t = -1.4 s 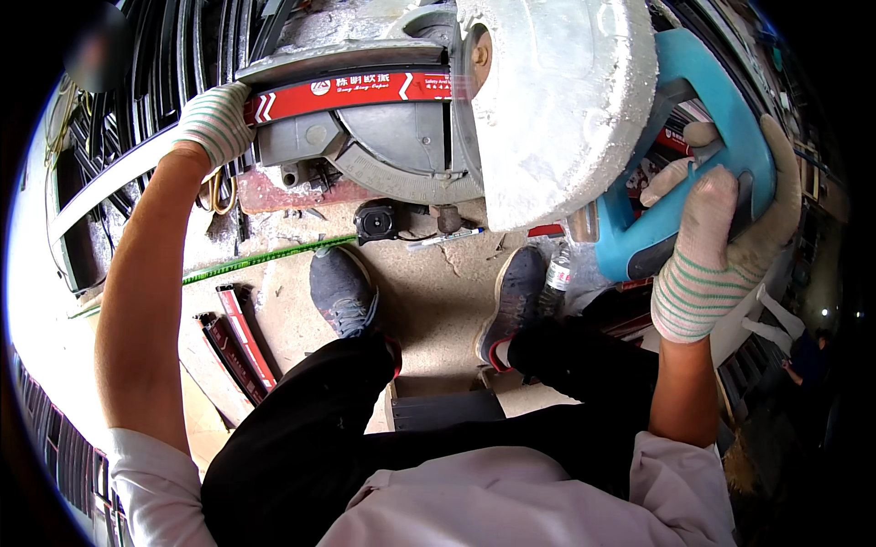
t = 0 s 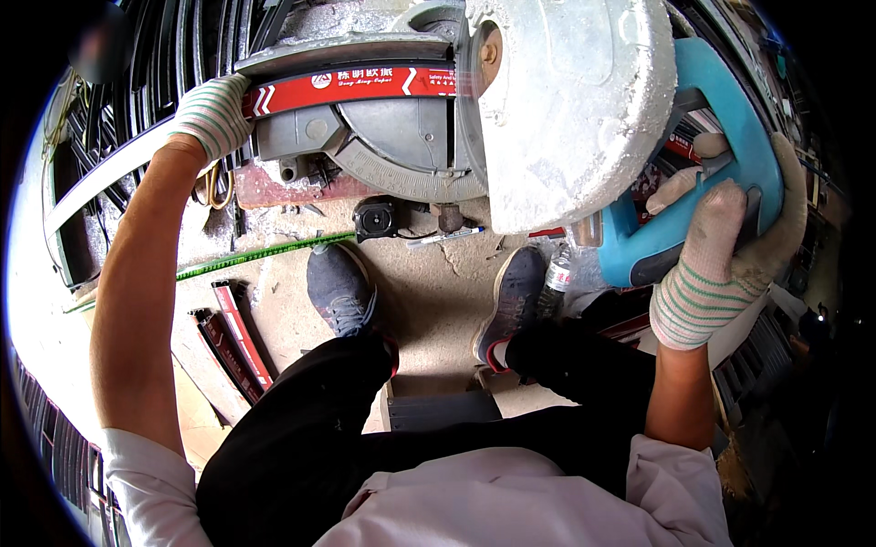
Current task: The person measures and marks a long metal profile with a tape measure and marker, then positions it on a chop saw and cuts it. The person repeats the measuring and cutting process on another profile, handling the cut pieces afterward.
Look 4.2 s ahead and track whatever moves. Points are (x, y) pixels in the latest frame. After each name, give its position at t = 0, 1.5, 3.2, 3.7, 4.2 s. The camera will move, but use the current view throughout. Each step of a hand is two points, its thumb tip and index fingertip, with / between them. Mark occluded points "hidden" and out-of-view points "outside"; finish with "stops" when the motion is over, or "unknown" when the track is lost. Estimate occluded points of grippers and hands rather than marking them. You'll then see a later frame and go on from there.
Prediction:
chop saw with teal handle: (616, 120) (611, 118) (598, 150) (587, 153) (579, 147)
right hand: (725, 193)/(775, 138) (713, 193)/(760, 133) (687, 203)/(739, 155) (671, 203)/(728, 162) (647, 200)/(718, 172)

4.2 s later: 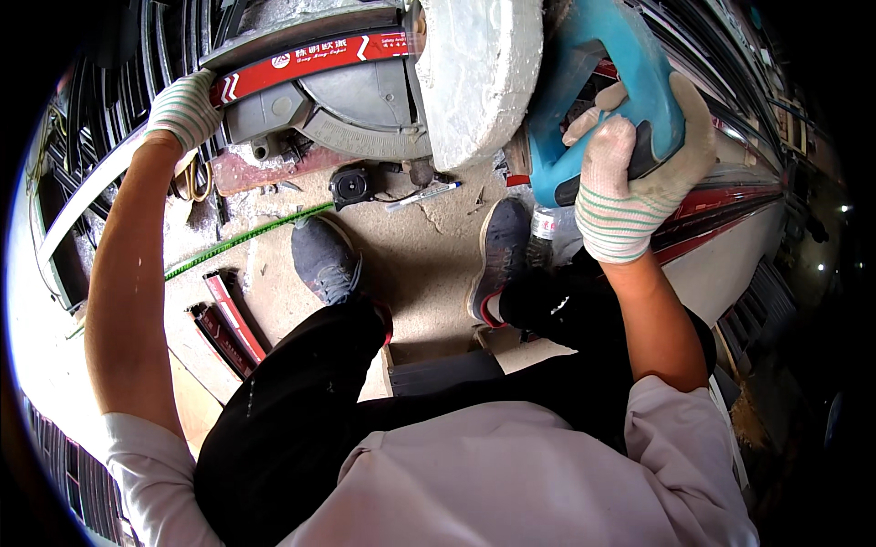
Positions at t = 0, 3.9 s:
long black metal profiles with red film: (192, 101) (267, 383)
left hand: (212, 99)/(212, 82) (278, 345)/(260, 351)

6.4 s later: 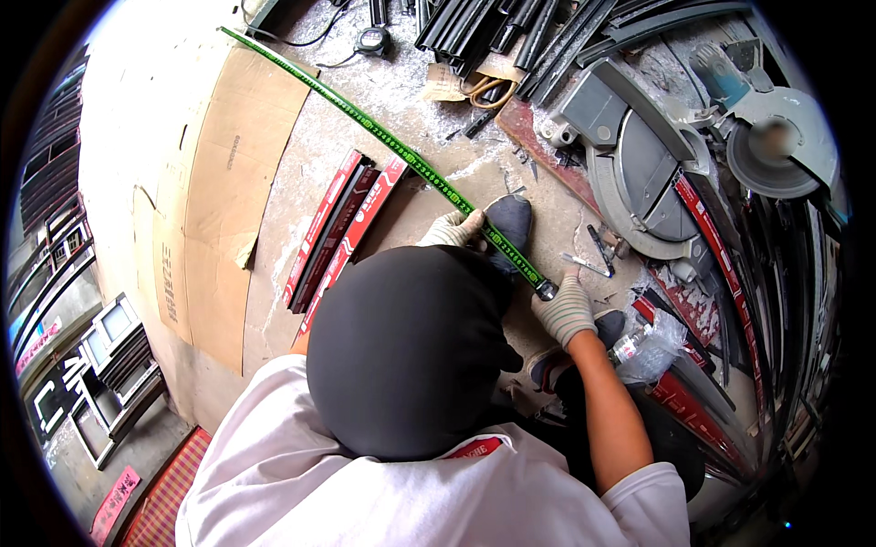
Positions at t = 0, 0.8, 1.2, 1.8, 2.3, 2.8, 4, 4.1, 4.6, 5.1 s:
black tape measure with green blade: (550, 291) hidden hidden hidden hidden (551, 268) (558, 235) stops
left hand: (483, 213)/(486, 226) (494, 222)/(500, 232) (496, 224)/(500, 230) (498, 219)/(502, 224) (500, 225)/(505, 227) (452, 211)/(441, 196) (399, 200)/(383, 182) (402, 202)/(385, 183) (405, 207)/(384, 189) (408, 214)/(376, 186)
right hand: (541, 294)/(562, 275) (542, 296)/(541, 284) (548, 306)/(549, 289) (556, 286)/(545, 285) (546, 287)/(550, 268) (543, 266)/(557, 251) (553, 248)/(568, 220) (553, 253)/(568, 226) (552, 279)/(568, 251) (550, 289)/(566, 264)

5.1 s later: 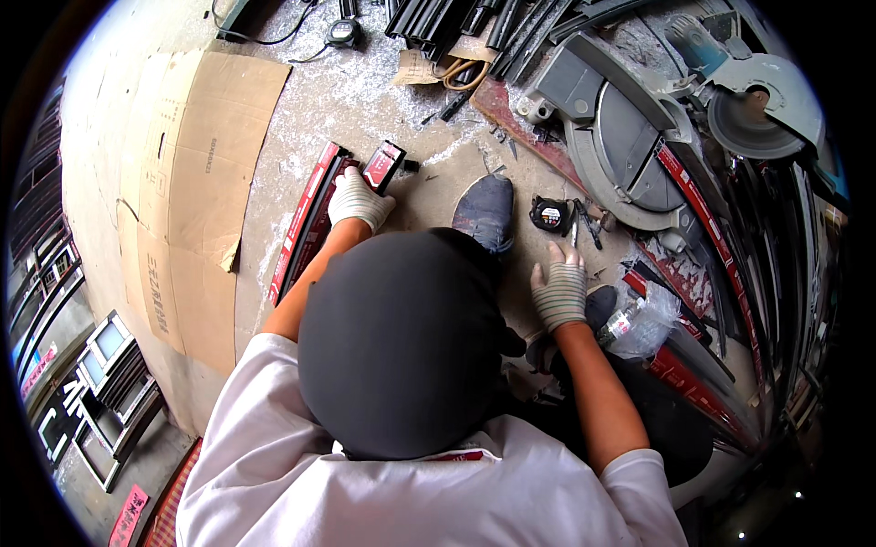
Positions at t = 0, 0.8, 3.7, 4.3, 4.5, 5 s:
long black metal profiles with red film: (331, 238) (249, 314) hidden hidden hidden hidden
white marker pen: (575, 232) (568, 249) (596, 517) stops
left hand: (390, 201)/(357, 177) (270, 217)/(237, 193) unknown
right hand: (539, 268)/(554, 242) (558, 254)/(570, 232) (541, 515)/(701, 329) (559, 410)/(639, 214) (544, 414)/(645, 228) (487, 480)/(656, 283)

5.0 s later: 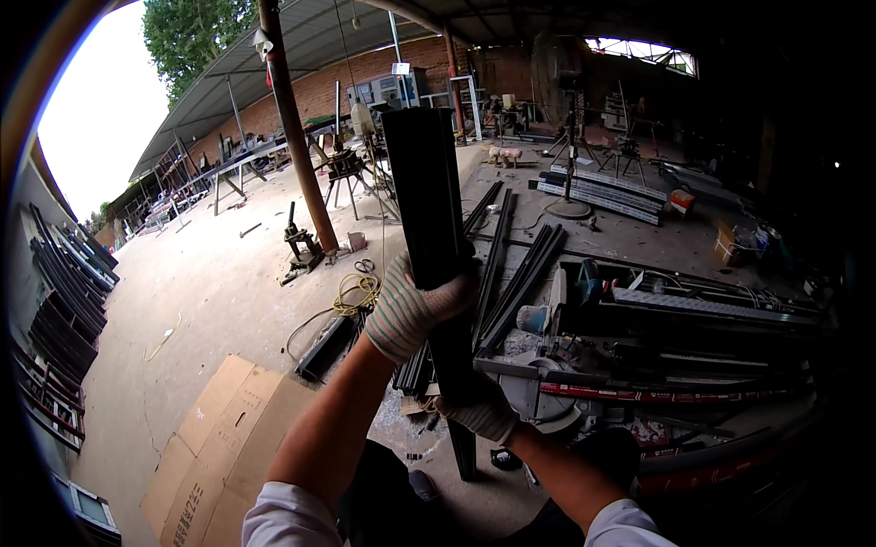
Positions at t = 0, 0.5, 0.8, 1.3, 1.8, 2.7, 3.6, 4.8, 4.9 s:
long black metal profiles with red film: (449, 335) (461, 336) (464, 333) (482, 332) (485, 334) (475, 380) (476, 392) stops
left hand: (478, 279)/(469, 267) (494, 311)/(482, 303) (496, 338)/(482, 331) (502, 392)/(482, 367) (498, 411)/(480, 389) (494, 397)/(492, 392) (500, 392)/(488, 391) stops
right hand: (431, 407)/(449, 376) (438, 405)/(453, 376) (439, 409)/(450, 377) (446, 432)/(458, 395) (446, 439)/(455, 408) (443, 439)/(454, 400) (446, 436)/(457, 414) (462, 437)/(470, 417) (462, 436)/(470, 417)

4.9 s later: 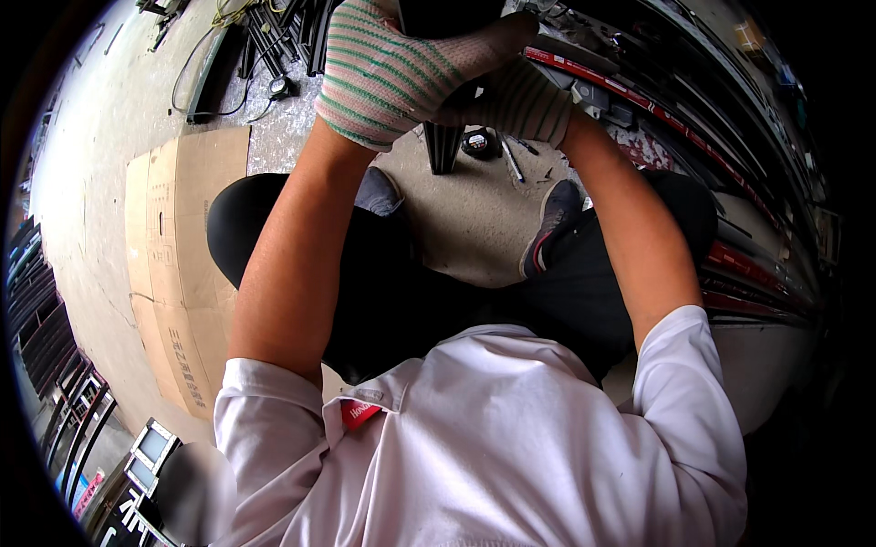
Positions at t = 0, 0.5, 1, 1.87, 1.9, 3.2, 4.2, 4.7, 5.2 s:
long black metal profiles with red film: (448, 33) (433, 36) (432, 39) (466, 49) (464, 50) (418, 26) (223, 95) (236, 84) (266, 92)
left hand: (537, 25)/(499, 22) (515, 1)/outside (486, 1)/outside (549, 2)/outside (548, 1)/outside outside (125, 106)/(140, 100) (143, 96)/(158, 96) unknown
right hand: (427, 124)/(435, 88) (425, 122)/(428, 65) (429, 114)/(430, 62) (423, 112)/(424, 45) (422, 110)/(421, 45) (418, 110)/(425, 78) (552, 89)/(542, 49) (602, 90)/(593, 51) (607, 97)/(598, 56)

